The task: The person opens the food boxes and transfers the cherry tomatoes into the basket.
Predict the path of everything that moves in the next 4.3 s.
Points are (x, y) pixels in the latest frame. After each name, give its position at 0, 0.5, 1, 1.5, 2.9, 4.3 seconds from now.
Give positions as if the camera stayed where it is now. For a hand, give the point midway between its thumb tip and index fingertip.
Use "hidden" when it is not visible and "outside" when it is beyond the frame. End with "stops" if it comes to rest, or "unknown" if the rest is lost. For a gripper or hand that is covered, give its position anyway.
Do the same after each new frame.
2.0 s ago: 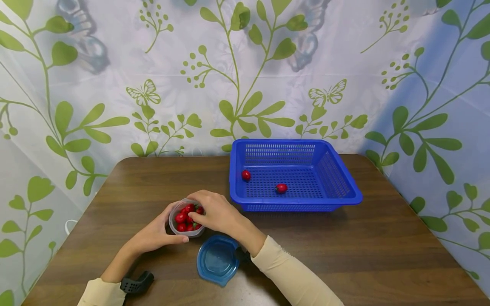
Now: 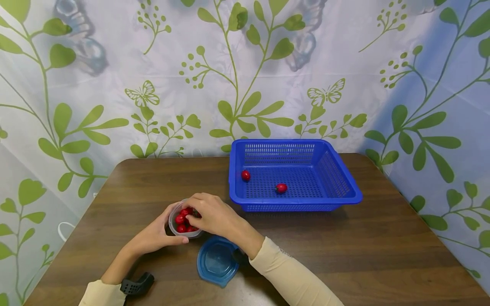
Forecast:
small red cherry tomato: (185, 212) (188, 205) (193, 196) (203, 187) (238, 165) (279, 155)
right hand: (187, 214) (188, 208) (194, 199) (203, 190) (239, 167) (281, 155)

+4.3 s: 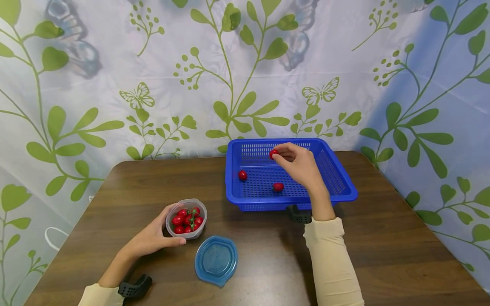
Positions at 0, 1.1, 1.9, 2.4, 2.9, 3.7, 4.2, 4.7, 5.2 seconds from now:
small red cherry tomato: (273, 154) (284, 158) (271, 173) stops
right hand: (277, 155) (288, 158) (287, 157) (280, 157) (266, 159) (240, 169) (219, 183) (204, 199) (196, 208)

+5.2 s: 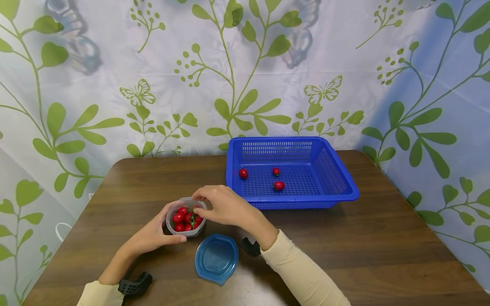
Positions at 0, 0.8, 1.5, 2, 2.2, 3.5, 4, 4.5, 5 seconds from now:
oval red cherry tomato: (178, 218) (178, 218) (177, 220) (177, 220) (177, 220) (184, 207) (198, 193) (212, 182) (231, 169)
right hand: (197, 207) (183, 219) (178, 222) (178, 223) (179, 224) (186, 209) (199, 197) (214, 185) (234, 172)

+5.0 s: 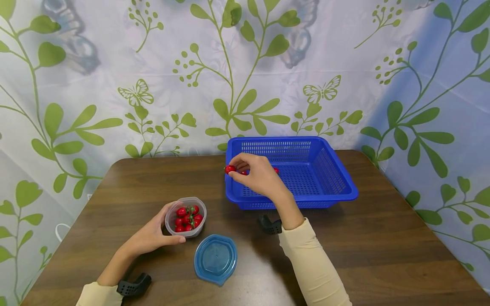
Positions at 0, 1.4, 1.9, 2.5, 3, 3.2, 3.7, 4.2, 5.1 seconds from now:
oval red cherry tomato: (230, 169) (270, 159) (276, 159) (268, 182) (261, 205) stops
right hand: (233, 172) (274, 160) (280, 160) unknown

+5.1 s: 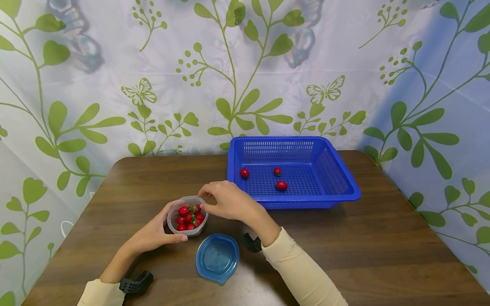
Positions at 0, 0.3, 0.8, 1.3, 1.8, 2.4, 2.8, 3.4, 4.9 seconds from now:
cherry tomato with green stem: (191, 217) (191, 217) (191, 217) (190, 218) (190, 218) (192, 216) (195, 213) (205, 201) (251, 170)
right hand: (203, 203) (198, 209) (193, 221) (194, 223) (194, 223) (194, 216) (196, 209) (204, 197) (254, 165)

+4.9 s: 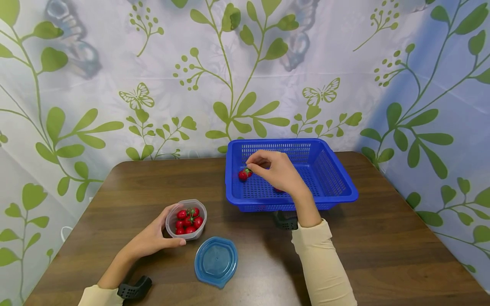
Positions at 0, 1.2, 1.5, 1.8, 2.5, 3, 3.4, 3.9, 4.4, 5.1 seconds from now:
cherry tomato with green stem: (248, 173) (260, 191) stops
right hand: (251, 167) (275, 162) (274, 162) (268, 163) (248, 167) (232, 174) (219, 183) (204, 198) (195, 206) (186, 219)

